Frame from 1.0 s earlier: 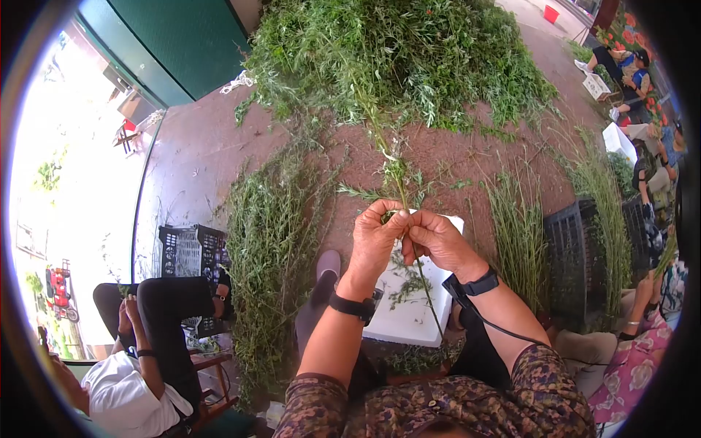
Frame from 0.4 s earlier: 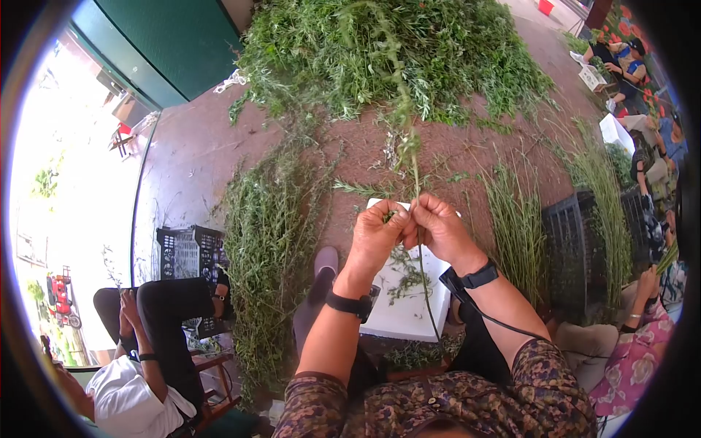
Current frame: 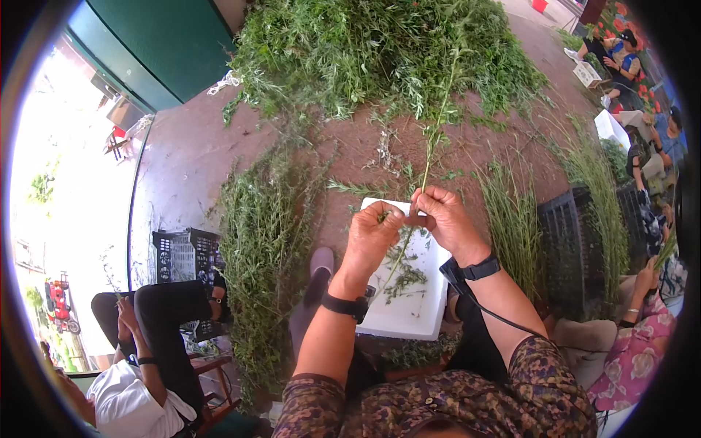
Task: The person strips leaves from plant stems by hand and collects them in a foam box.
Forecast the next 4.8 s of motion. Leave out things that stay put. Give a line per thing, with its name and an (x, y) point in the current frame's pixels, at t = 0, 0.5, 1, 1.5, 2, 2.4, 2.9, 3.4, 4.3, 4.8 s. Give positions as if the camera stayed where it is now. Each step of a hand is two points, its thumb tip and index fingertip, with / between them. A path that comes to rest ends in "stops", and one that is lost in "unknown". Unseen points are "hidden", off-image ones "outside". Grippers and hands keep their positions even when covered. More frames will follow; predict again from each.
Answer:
long leafy plant stem: (426, 170) (428, 155) (385, 187) (386, 190) (385, 184) (387, 193) (399, 178) (402, 180) (400, 180) (371, 177)
left hand: (402, 209)/(400, 217) (363, 196)/(365, 203) (389, 207)/(390, 200) (390, 206)/(393, 210) (392, 214)/(392, 212) (382, 206)/(381, 213) (396, 215)/(400, 216) (392, 214)/(390, 208) (399, 216)/(396, 214) (393, 216)/(386, 197)
right hand: (422, 195)/(414, 198) (425, 200)/(418, 196) (404, 240)/(396, 238) (402, 247)/(397, 250) (404, 250)/(405, 256) (398, 232)/(400, 240) (402, 219)/(401, 224) (405, 238)/(412, 237) (408, 229)/(408, 235) (404, 257)/(400, 259)

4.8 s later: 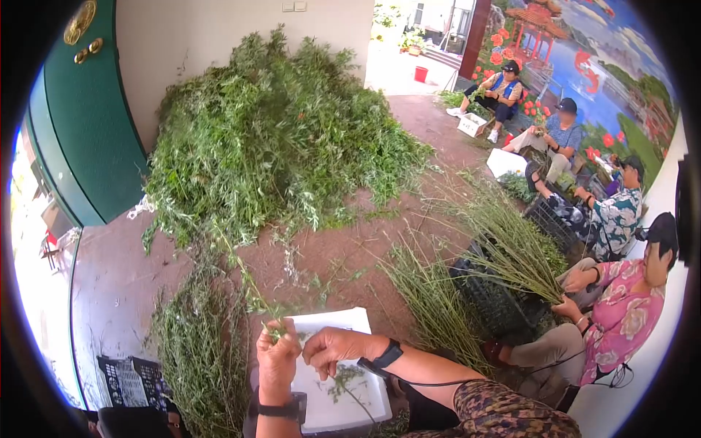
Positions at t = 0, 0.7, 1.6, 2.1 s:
long leafy plant stem: (266, 308) (289, 320) (288, 315) (296, 308)
right hand: (312, 363)/(310, 366) (316, 359)/(316, 358) (317, 355)/(317, 357) (307, 347)/(309, 349)

